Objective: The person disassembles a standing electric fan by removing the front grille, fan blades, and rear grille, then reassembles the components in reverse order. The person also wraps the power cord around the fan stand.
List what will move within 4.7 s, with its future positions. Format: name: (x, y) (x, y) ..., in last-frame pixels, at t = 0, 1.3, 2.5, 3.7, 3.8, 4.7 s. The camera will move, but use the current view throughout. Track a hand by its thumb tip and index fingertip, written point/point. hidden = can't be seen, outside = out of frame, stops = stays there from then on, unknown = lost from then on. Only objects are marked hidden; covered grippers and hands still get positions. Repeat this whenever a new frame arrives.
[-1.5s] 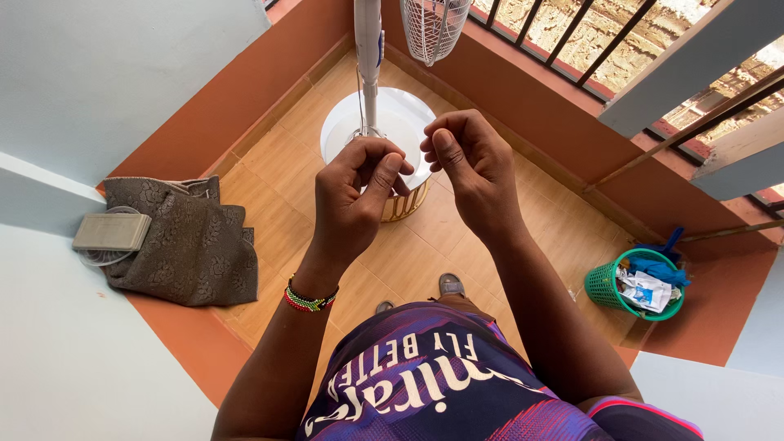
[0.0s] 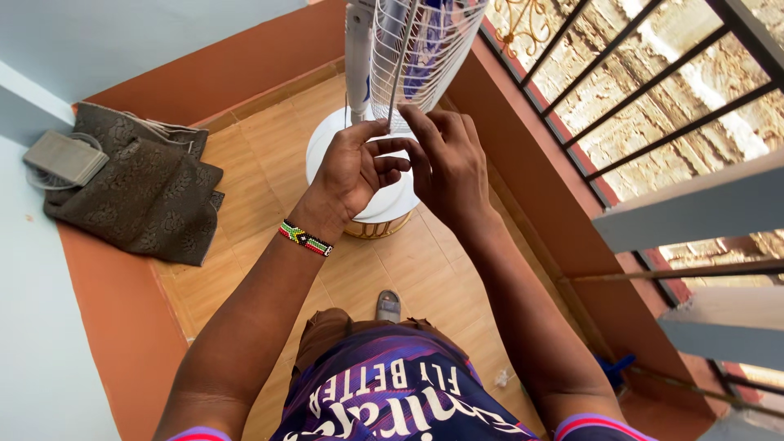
white wire front grille: (439, 49) (439, 49) outside outside outside (402, 24)
white standing fan with rear grille: (374, 43) (374, 43) outside outside outside (330, 18)
blue three-blade fan propeller: (429, 31) (429, 31) outside outside outside (372, 28)
left hand: (382, 121)/(396, 126) outside outside outside outside outside
right hand: (413, 142)/(406, 104) (468, 63)/(470, 37) outside outside outside outside

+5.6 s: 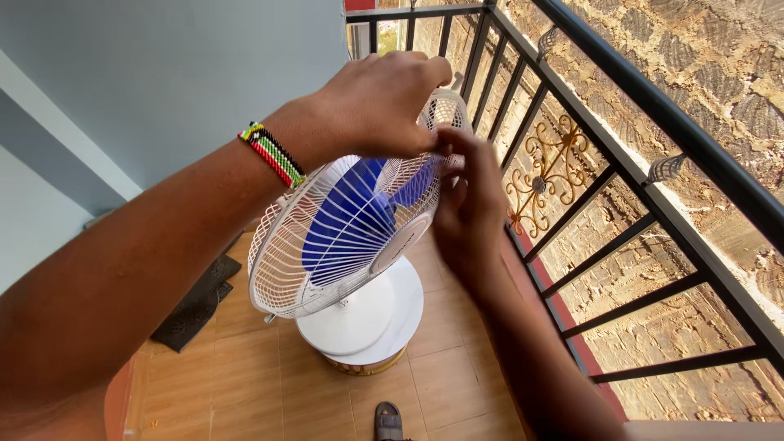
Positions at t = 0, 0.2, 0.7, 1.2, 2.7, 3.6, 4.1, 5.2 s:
white wire front grille: (370, 227) (382, 223) (397, 204) (364, 211) (155, 309) (187, 306) (206, 313) (184, 332)
round white grille cap: (401, 243) (397, 244) (387, 246) (376, 249) (172, 323) (174, 317) (168, 325) (189, 336)
white standing fan with rear grille: (328, 196) (335, 185) (352, 204) (325, 237) stops
blue three-blade fan propeller: (365, 211) (369, 216) (369, 218) (182, 245) stops
left hand: (435, 151)/(428, 89) (445, 172)/(452, 87) (381, 149)/(381, 146) (346, 131)/(349, 126) (127, 328)/(174, 299) (150, 341)/(179, 301) (154, 321)/(173, 294) (113, 345)/(159, 317)
right hand: (428, 166)/(448, 129) (370, 224)/(448, 162) (393, 206)/(439, 163) (385, 213)/(436, 170) (197, 379)/(201, 369) (172, 325)/(177, 295) (188, 330)/(173, 327) (199, 370)/(177, 352)

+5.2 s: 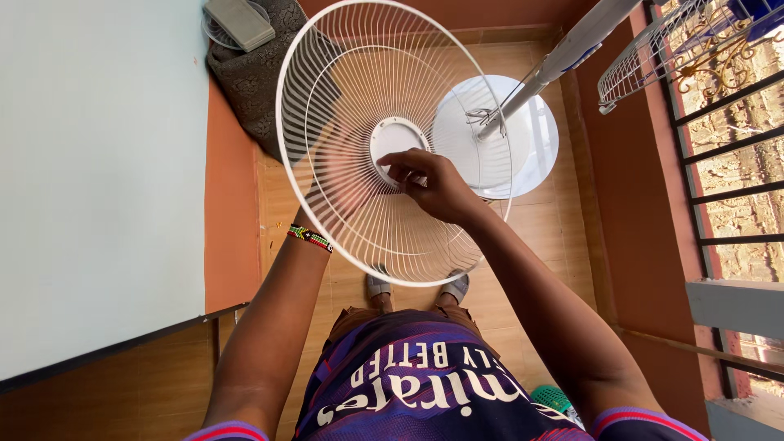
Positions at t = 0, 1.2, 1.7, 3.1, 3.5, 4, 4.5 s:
white wire front grille: (394, 145) (443, 158) (450, 147) (446, 140) (440, 132) (382, 105) (322, 59)
round white grille cap: (399, 149) (401, 146) (380, 133) (384, 144) (386, 153) (402, 162) (370, 93)
left hand: (341, 145)/(367, 123) (413, 151)/(400, 121) (364, 122)/(364, 95) (341, 140)/(325, 81) (326, 155)/(318, 130) (295, 166)/(286, 157) (307, 155)/(292, 147)
right hand: (402, 186)/(383, 164) (427, 145)/(410, 137) (426, 150)/(413, 139) (415, 189)/(415, 167) (372, 203)/(364, 158) (380, 208)/(371, 179) (404, 160)/(416, 138)

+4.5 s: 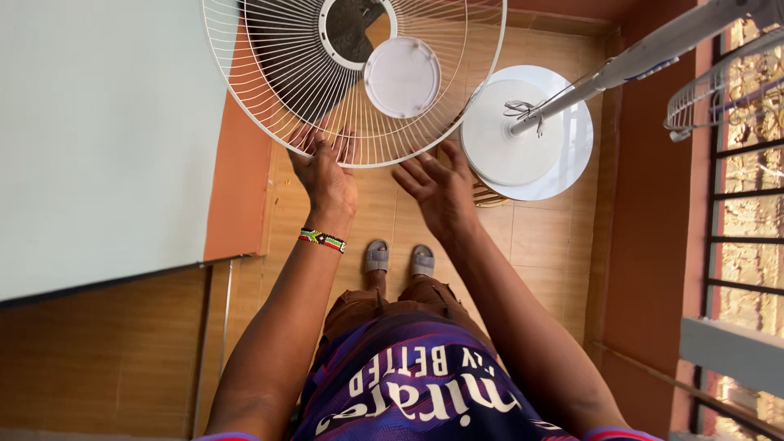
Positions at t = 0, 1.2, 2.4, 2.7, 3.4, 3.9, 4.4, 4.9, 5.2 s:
white wire front grille: (355, 31) (344, 165) (393, 184) stops
round white grille cap: (402, 77) (364, 176) (400, 190) stops
white standing fan with rear grille: (686, 43) (686, 43) (686, 43) (686, 43) outside outside outside outside outside
blue three-blade fan propeller: hidden hidden outside outside outside (694, 80) (682, 111) (774, 147) outside
blue blade locking knob: hidden hidden hidden hidden (783, 117) (741, 134) (723, 154) outside outside
left hand: (323, 136)/(309, 123) (339, 206)/(339, 204) (447, 198)/(453, 198) (560, 228)/(562, 214) (639, 176)/(637, 157) (615, 144)/(621, 128) (612, 141)/(611, 138) (640, 185)/(631, 183) outside
right hand: (426, 159)/(444, 135) (371, 200)/(376, 188) (483, 176)/(477, 170) (611, 205)/(600, 195) (725, 160)/(724, 144) (684, 177)/(685, 178) (665, 186)/(669, 184) (729, 219)/(729, 216) outside

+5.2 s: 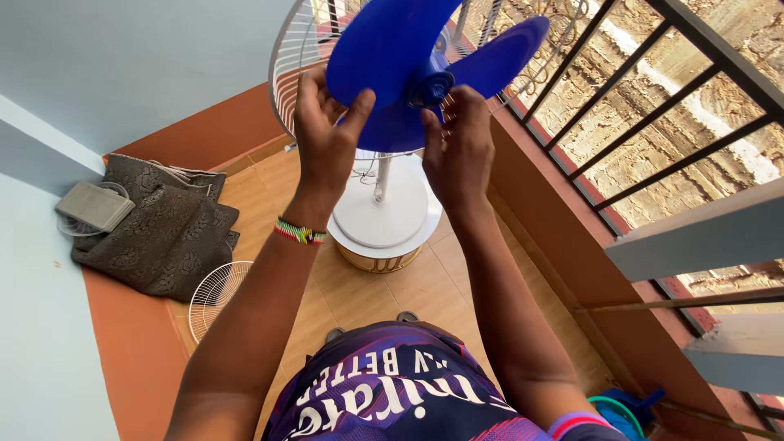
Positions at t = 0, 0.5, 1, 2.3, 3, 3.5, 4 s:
blue three-blade fan propeller: (425, 76) (410, 75) (398, 80) (407, 85) (408, 72) (412, 76) (412, 78)
blue blade locking knob: (435, 92) (423, 89) (411, 97) (411, 101) (415, 87) (417, 93) (417, 95)
left hand: (368, 90)/(344, 70) (348, 73)/(349, 62) (339, 124)/(338, 123) (393, 107)/(389, 79) (394, 86)/(400, 78) (392, 93)/(402, 86) (376, 100)/(377, 60)
right hand: (428, 112)/(453, 92) (408, 91)/(429, 89) (409, 87)/(419, 100) (417, 126)/(425, 101) (422, 93)/(412, 102) (399, 103)/(422, 94) (405, 117)/(431, 97)

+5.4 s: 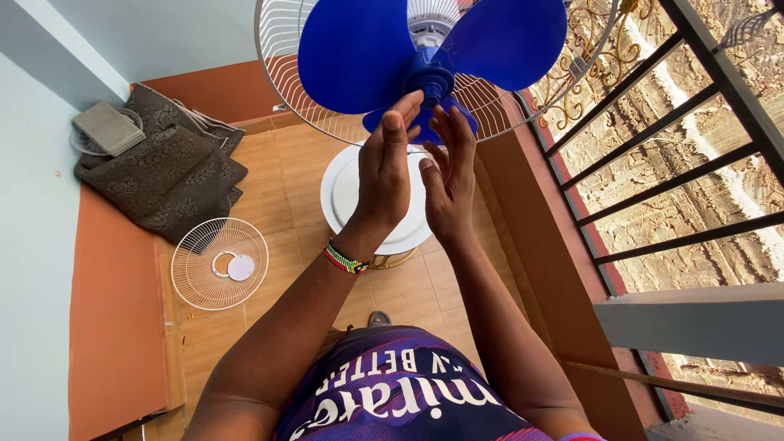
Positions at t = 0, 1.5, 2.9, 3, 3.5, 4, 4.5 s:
left hand: (387, 119)/(416, 95) (366, 113)/(417, 100) (355, 108)/(420, 112) (359, 101)/(431, 108) (354, 102)/(403, 93) (382, 87)/(411, 79) (388, 89)/(411, 80)
right hand: (427, 162)/(456, 109) (430, 138)/(451, 97) (431, 140)/(437, 100) (415, 134)/(419, 88) (437, 129)/(442, 112) (432, 106)/(455, 92) (456, 113)/(447, 111)

